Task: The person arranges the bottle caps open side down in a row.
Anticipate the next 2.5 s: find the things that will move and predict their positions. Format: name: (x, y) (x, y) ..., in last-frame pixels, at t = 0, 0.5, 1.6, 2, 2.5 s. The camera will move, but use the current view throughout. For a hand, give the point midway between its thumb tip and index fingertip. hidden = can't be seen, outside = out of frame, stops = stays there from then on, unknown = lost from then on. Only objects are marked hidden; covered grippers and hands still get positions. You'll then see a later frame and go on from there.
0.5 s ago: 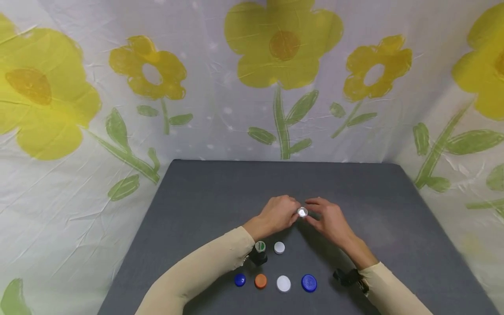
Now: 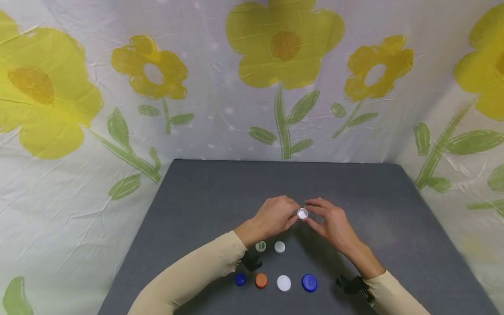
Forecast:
white bottle cap with dark print: (302, 214) (306, 217) (297, 220) (297, 225) (302, 226)
left hand: (294, 214) (294, 218) (289, 224) (290, 227) (294, 228)
right hand: (300, 215) (301, 218) (297, 221) (295, 224) (299, 228)

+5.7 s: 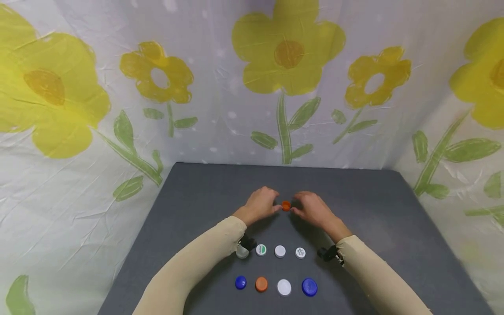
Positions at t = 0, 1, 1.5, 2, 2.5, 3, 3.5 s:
orange bottle cap: (286, 206) (286, 206) (281, 212) (279, 220) (280, 222) (277, 221) (278, 216)
left hand: (275, 202) (277, 206) (273, 210) (271, 219) (273, 222) (269, 223) (269, 215)
right hand: (288, 204) (283, 207) (279, 211) (275, 220) (276, 222) (275, 221) (275, 216)

